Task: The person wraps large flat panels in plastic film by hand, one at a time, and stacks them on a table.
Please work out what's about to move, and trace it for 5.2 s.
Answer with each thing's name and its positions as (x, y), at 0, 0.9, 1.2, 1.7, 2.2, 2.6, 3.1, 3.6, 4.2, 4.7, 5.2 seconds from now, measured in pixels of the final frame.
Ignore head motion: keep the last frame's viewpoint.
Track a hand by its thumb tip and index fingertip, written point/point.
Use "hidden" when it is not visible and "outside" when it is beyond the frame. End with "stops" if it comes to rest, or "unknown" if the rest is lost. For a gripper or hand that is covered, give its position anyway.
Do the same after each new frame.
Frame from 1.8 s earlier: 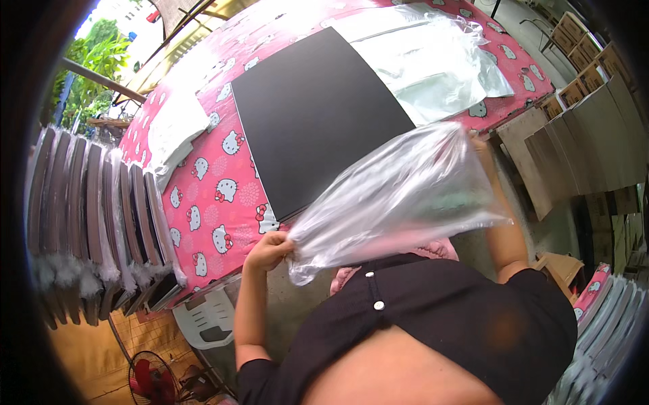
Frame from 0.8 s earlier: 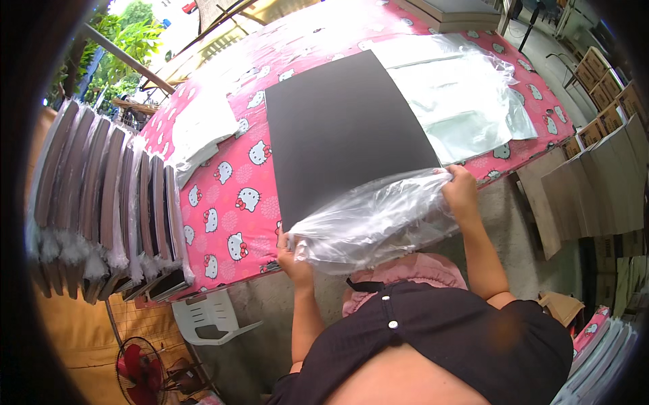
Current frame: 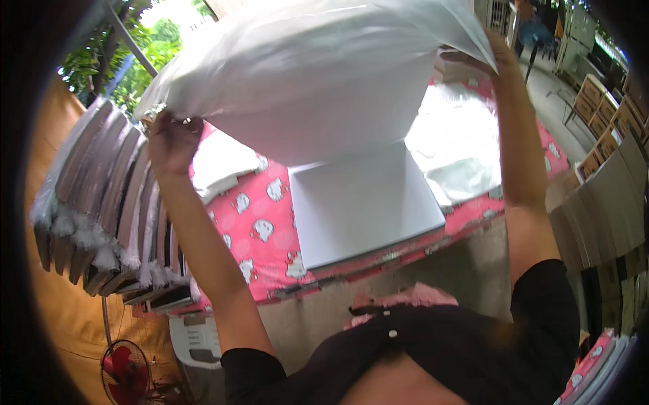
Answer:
black and white flat panel: (330, 101) (315, 73) (334, 134) (356, 192) (284, 219) (243, 254) stops
clear plastic bag: (314, 51) (309, 60) (325, 101) (355, 179) (284, 217) (244, 254) stops
clear plastic bag: hidden hidden hidden hidden hidden (448, 143) (447, 154) (431, 178) (381, 233) (366, 234) (360, 244)
left hand: (165, 109)/(175, 94) (254, 120)/(251, 119) (250, 145)/(240, 140) (280, 249)/(276, 225) (227, 301)/(223, 290) (248, 298)/(235, 295) (251, 293)/(239, 291) (307, 253)/(276, 243) (312, 197)/(312, 196) (316, 183)/(318, 172) (310, 172)/(309, 185)
right hand: (465, 21)/(450, 18) (393, 61)/(392, 60) (405, 97)/(412, 89) (443, 192)/(436, 176) (372, 275)/(365, 253) (320, 287)/(314, 264) (423, 190)/(436, 187) (404, 194)/(399, 192) (411, 161)/(410, 159) (388, 185)/(386, 180) (380, 187)/(378, 172)

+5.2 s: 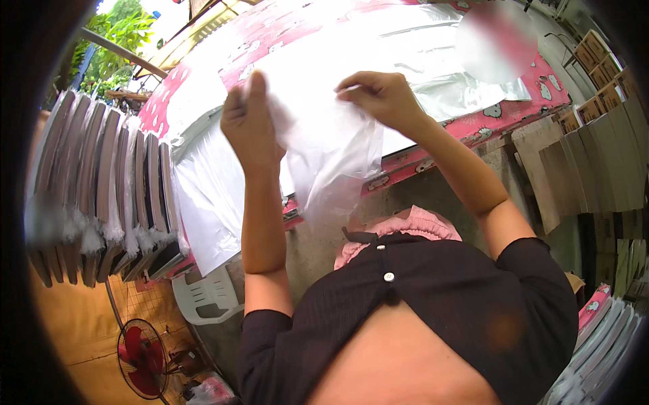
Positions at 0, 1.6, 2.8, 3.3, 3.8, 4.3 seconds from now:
black and white flat panel: (309, 59) (309, 59) (309, 59) (365, 127) (370, 145) (275, 8)
clear plastic bag: (327, 152) (320, 62) (373, 182) (371, 211) (365, 214) hidden
left hand: (265, 82)/(267, 98) (214, 127)/(210, 101) (287, 185)/(284, 188) (276, 225)/(274, 226) (245, 234)/(233, 221) (138, 42)/(141, 42)
right hand: (352, 92)/(348, 75) (467, 54)/(465, 49) (437, 139)/(437, 130) (436, 184)/(437, 176) (450, 138)/(443, 137) outside

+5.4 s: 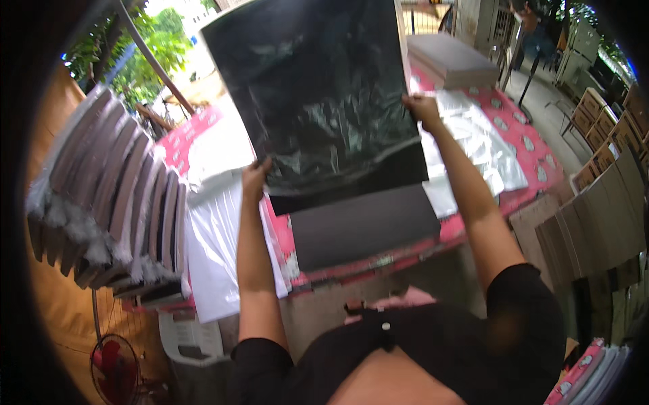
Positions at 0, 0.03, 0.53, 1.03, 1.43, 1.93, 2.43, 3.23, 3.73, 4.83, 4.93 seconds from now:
black and white flat panel: (319, 101) (324, 112) (364, 226) (253, 223) (234, 243) (234, 253) (241, 256) (235, 250) stops
clear plastic bag: (316, 91) (322, 105) (366, 223) (262, 218) (242, 239) (240, 250) (244, 254) (235, 250) stops
clear plastic bag: hidden hidden hidden hidden hidden hidden (446, 151) (446, 151) (466, 155) (380, 235) (383, 230)
left hand: (271, 162)/(269, 159) (269, 166)/(268, 163) (305, 313)/(296, 298) (204, 290)/(194, 293) (203, 301)/(200, 303) (211, 318)/(211, 318) (207, 318)/(206, 317) (251, 257)/(241, 255) (423, 196)/(409, 174) (314, 218)/(327, 220) (330, 216)/(341, 221)
right hand: (402, 101)/(403, 108) (400, 103)/(401, 111) (458, 267)/(459, 255) (364, 265)/(359, 252) (297, 289)/(293, 273) (307, 302)/(295, 293) (302, 314)/(289, 301) (474, 178)/(477, 174) (493, 151)/(490, 149) (399, 177)/(397, 175) (406, 163)/(402, 165)

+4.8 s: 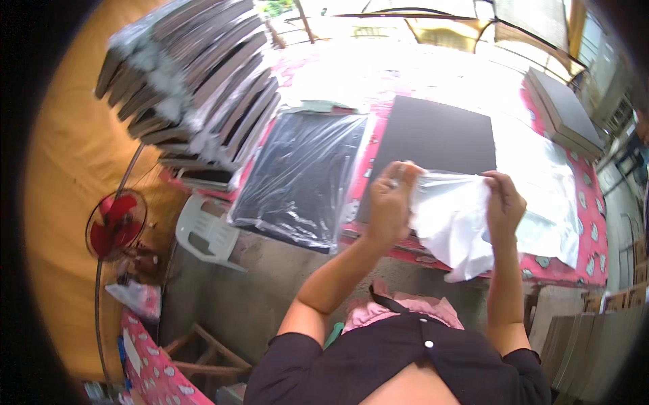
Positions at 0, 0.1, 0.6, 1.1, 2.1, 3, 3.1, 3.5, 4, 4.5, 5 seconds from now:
clear plastic bag: (451, 218) (456, 215) (418, 225) (426, 198) (345, 234) (393, 217) (365, 222) (423, 255) (425, 285) (432, 268) (441, 260)
left hand: (411, 168)/(420, 177) (423, 176)/(429, 186) (372, 181)/(367, 173) (291, 189)/(295, 189) (266, 178)/(295, 155) (274, 178)/(285, 153) (244, 125)/(270, 108) (311, 147)/(327, 139) (345, 240)/(359, 235) (351, 260)/(361, 257) (367, 260)/(377, 259)
right hand: (491, 179)/(489, 177) (501, 171)/(497, 172) (487, 179)/(485, 177) (543, 156)/(539, 165) (474, 265)/(460, 246) (494, 216)/(482, 208) (483, 240)/(469, 227) (481, 255)/(476, 249) (488, 270)/(480, 264) (484, 291)/(476, 287) (512, 262)/(503, 249)

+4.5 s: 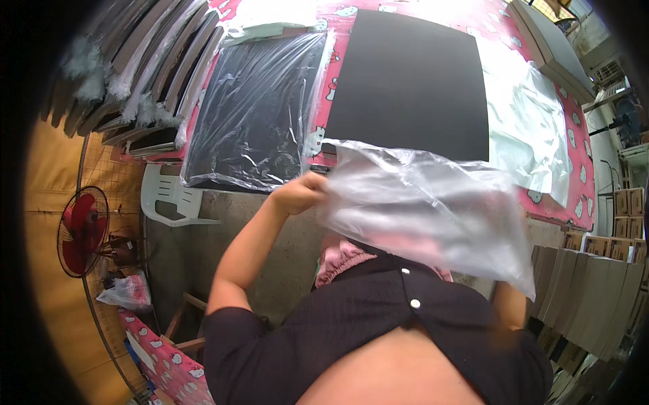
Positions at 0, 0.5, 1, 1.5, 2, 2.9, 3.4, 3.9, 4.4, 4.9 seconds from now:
black and white flat panel: (414, 89) (414, 89) (414, 89) (410, 132) (403, 140) (441, 51) outside outside (417, 127) (415, 146)
clear plastic bag: (426, 208) (438, 196) (414, 162) (403, 212) (402, 217) (437, 38) outside outside (413, 88) (412, 130)
left hand: (325, 203)/(337, 196) (346, 204)/(358, 201) (338, 138)/(340, 139) (333, 195)/(330, 191) (317, 198)/(315, 197) (220, 22)/outside outside outside (344, 99)/(318, 74) (312, 190)/(308, 163)
right hand: (483, 231)/(472, 224) (513, 201)/(502, 183) (490, 179)/(495, 167) (485, 230)/(481, 225) (493, 214)/(498, 207) (600, 112)/(594, 92) unknown

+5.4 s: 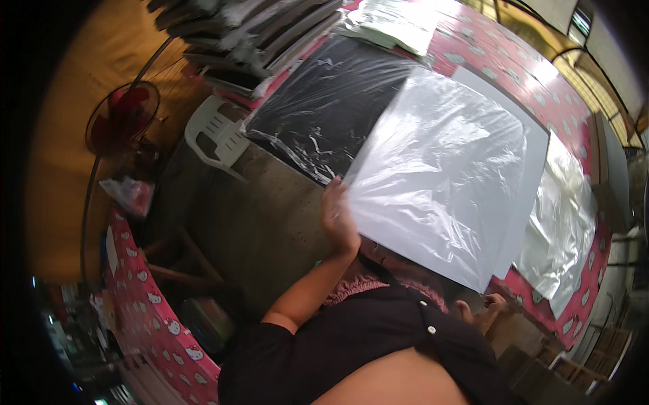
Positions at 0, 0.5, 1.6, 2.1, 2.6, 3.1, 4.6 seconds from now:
black and white flat panel: (441, 174) (349, 96) (341, 97) stops
clear plastic bag: (441, 170) (349, 96) (341, 97) stops
clear plastic bag: (558, 223) (558, 223) (565, 218) (599, 253) (565, 266) (514, 292) (362, 206)
left hand: (343, 196)/(345, 186) (241, 114)/(244, 108) (293, 113)/(295, 91) (529, 244)/(548, 222) (512, 177)/(507, 164) (474, 234)/(464, 240) (319, 128)/(341, 118)
right hand: (466, 303)/(491, 288) (390, 221)/(392, 214) (518, 230)/(525, 227) (532, 233)/(534, 233) (548, 206)/(549, 203) (563, 168)/(553, 162) (464, 300)/(458, 289)

